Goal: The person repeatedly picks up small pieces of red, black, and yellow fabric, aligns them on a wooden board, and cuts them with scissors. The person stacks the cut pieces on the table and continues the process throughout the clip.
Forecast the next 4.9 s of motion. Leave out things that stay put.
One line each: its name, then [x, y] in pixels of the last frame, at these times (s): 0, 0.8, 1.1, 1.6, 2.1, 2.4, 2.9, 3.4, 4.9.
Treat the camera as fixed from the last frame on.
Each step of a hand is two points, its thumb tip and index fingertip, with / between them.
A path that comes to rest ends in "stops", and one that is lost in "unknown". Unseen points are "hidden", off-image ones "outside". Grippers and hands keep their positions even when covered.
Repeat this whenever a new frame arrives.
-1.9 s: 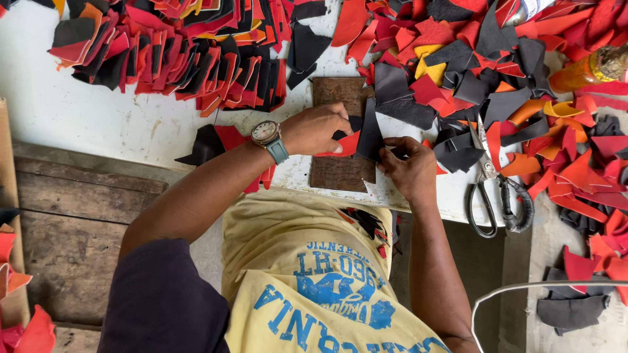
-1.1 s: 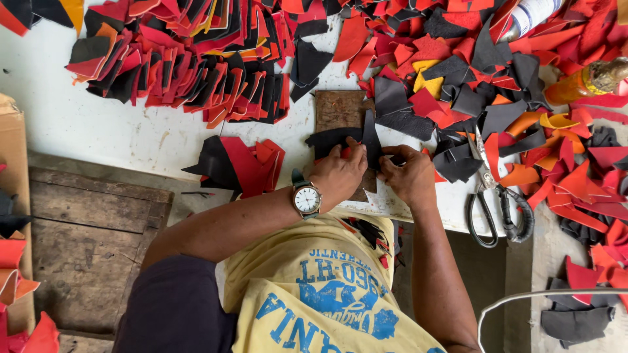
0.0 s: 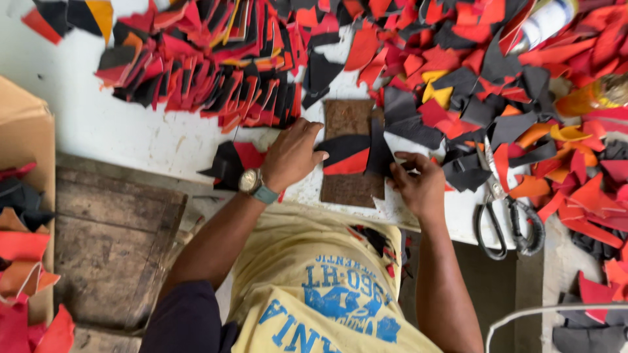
black and orange-red fabric patch: [344, 155] [344, 155] [344, 155] [344, 155] [344, 155] [344, 155] [344, 155] [344, 155] [357, 153]
narrow dark grey fabric scrap: [379, 150] [380, 74] [375, 78] [368, 84] [368, 84] hidden hidden hidden hidden
wide black fabric scrap: [321, 74] [321, 74] [323, 68] [326, 60] [374, 41] [417, 60] [428, 95] [424, 108] [384, 158]
left hand: [328, 154]/[322, 125] [378, 76]/[377, 74] [335, 68]/[327, 62] [319, 80]/[310, 73] [358, 65]/[363, 53] [390, 79]/[387, 70] [416, 141]/[408, 115] [412, 88]/[403, 116] [351, 174]/[359, 156]
right hand: [394, 164]/[396, 156] [404, 186]/[406, 176] [403, 188]/[403, 179] [400, 186]/[400, 178] [399, 185]/[401, 177] [442, 112]/[452, 104] [430, 105]/[443, 86] [399, 133]/[433, 93] [396, 150]/[404, 154]

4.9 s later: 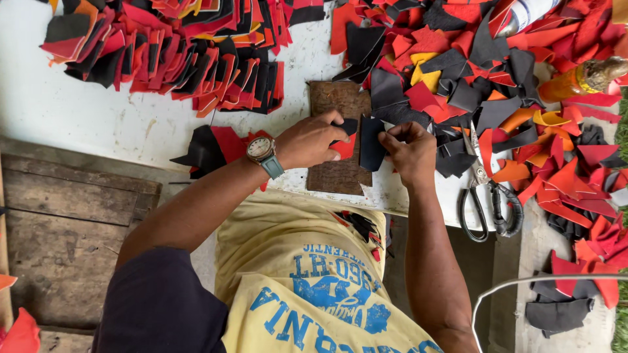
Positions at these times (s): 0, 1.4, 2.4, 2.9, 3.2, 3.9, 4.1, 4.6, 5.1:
black and orange-red fabric patch: [344, 138] [342, 140] [344, 141] [343, 139] [343, 140] [337, 142] [339, 141] [335, 146] [370, 148]
wide black fabric scrap: [372, 143] [366, 132] [368, 134] [364, 138] [366, 138] [363, 131] [363, 124] [359, 123] [390, 122]
left hand: [337, 159]/[345, 141] [336, 161]/[348, 142] [337, 160]/[351, 145] [337, 160]/[350, 144] [337, 160]/[350, 143] [341, 145]/[338, 124] [343, 137]/[337, 110] [339, 129]/[335, 105] [361, 139]/[358, 92]
right hand: [382, 135]/[390, 138] [357, 153]/[376, 131] [375, 160]/[386, 121] [362, 169]/[371, 136] [366, 173]/[381, 129] [355, 160]/[360, 134] [378, 150]/[369, 128] [349, 158]/[350, 129] [393, 141]/[393, 124]

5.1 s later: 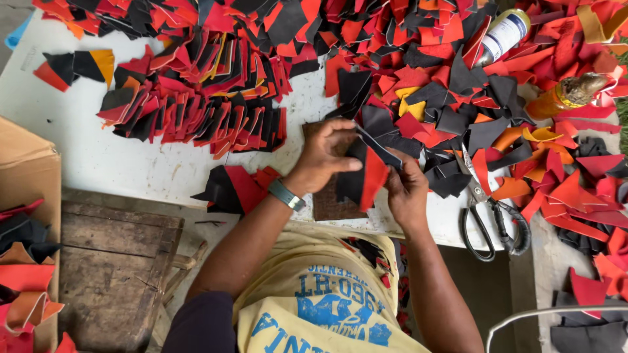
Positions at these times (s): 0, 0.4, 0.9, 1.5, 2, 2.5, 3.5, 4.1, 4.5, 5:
black and orange-red fabric patch: [361, 175] [362, 175] [335, 177] [169, 185] [179, 185] [175, 184] [166, 180] stops
wide black fabric scrap: [383, 151] [375, 159] [361, 159] [195, 162] [201, 165] hidden hidden hidden hidden hidden
dark grey and crimson fabric patch: hidden hidden hidden hidden hidden hidden outside outside outside [334, 146]
left hand: [357, 168]/[352, 127] [364, 167]/[354, 127] [349, 164]/[345, 140] [195, 169]/[196, 154] [195, 174]/[182, 156] [246, 14]/[229, 4] outside outside outside [323, 143]/[329, 136]
right hand: [389, 167]/[386, 152] [387, 182]/[380, 159] [362, 175]/[372, 156] [375, 201]/[376, 185] [372, 201]/[374, 190] [343, 227]/[346, 197] [341, 226]/[348, 201] [341, 226]/[346, 201] [339, 225]/[347, 201] [354, 229]/[366, 221]

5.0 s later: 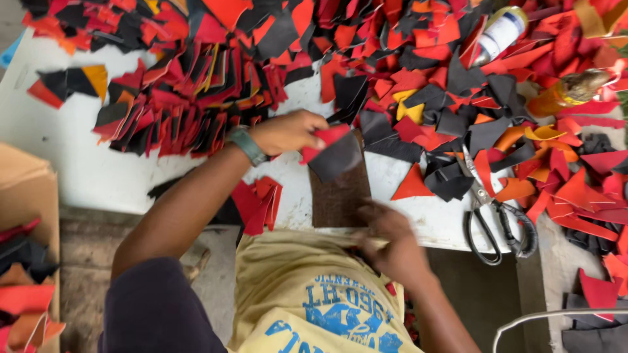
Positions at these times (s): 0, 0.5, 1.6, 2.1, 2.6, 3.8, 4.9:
dark grey and crimson fabric patch: [333, 152] [334, 169] [336, 171] [354, 131] [362, 151] [376, 123] [380, 171]
large black-handled scissors: [481, 196] [481, 196] [458, 223] [446, 226] [433, 162] [394, 189] [401, 205]
left hand: [322, 149]/[328, 142] [330, 161]/[332, 148] [331, 164]/[329, 151] [340, 134]/[338, 121] [358, 167]/[351, 157] [374, 142]/[377, 105] [381, 189]/[388, 153]
right hand: [357, 237]/[368, 228] [487, 238]/[521, 212] [442, 248]/[431, 242] [417, 252]/[417, 241] [380, 178]/[391, 167] [374, 208]/[380, 208] [379, 225]/[382, 225]

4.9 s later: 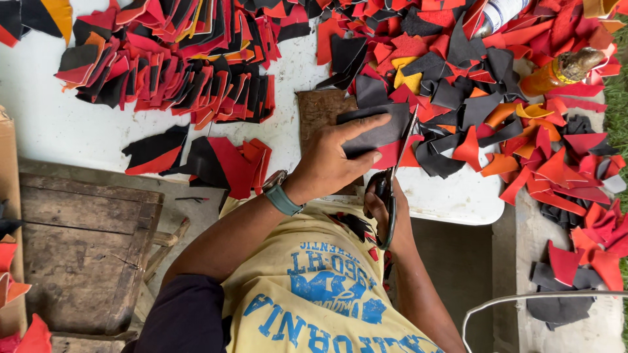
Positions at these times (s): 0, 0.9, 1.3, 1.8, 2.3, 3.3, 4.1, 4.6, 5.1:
dark grey and crimson fabric patch: [377, 136] [371, 155] [366, 154] [333, 138] [334, 138] [327, 146] [323, 147] [341, 147] [341, 133]
large black-handled scissors: [394, 174] [394, 184] [408, 177] [471, 168] [463, 167] [463, 167] [463, 167] [462, 167] [492, 193]
left hand: [376, 155]/[387, 117] [372, 175]/[383, 139] [367, 173]/[377, 136] [325, 143]/[332, 108] [325, 143]/[328, 117] [319, 139]/[319, 127] [320, 135]/[319, 124] [337, 146]/[347, 129] [344, 130]/[352, 117]
right hand: [369, 193]/[371, 194] [370, 196]/[370, 200] [384, 192]/[388, 202] [458, 206]/[488, 193] [356, 150]/[361, 135] [357, 202]/[359, 180] [360, 203]/[361, 184] [460, 203]/[489, 191] [440, 207]/[445, 204]

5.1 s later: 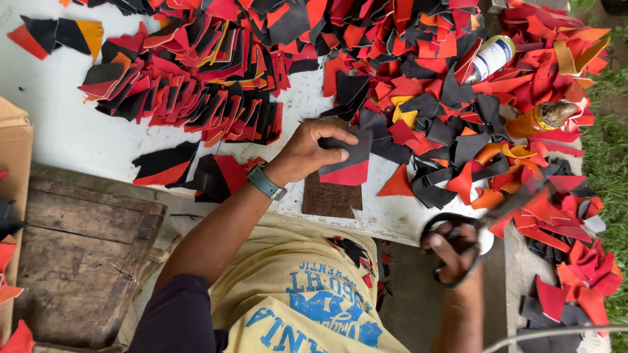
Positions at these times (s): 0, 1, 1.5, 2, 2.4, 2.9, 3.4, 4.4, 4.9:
dark grey and crimson fabric patch: [346, 157] [332, 170] [322, 169] [324, 170] [322, 169] [327, 168] stops
large black-handled scissors: [482, 224] [453, 207] [462, 200] [462, 200] [462, 200] [462, 200] [462, 200] [462, 200] [455, 195]
left hand: [346, 156]/[354, 145] [322, 163]/[345, 151] [316, 157]/[323, 147] [320, 157]/[326, 148] [321, 156]/[324, 148] [330, 173]/[333, 160] [329, 211]/[334, 201] stops
right hand: [434, 236]/[438, 233] [427, 225]/[442, 222] [466, 231]/[491, 219] [344, 221]/[346, 204] [343, 224]/[342, 206] [339, 226]/[337, 210] [336, 227]/[336, 210] [429, 208]/[435, 188] [454, 188]/[475, 190]

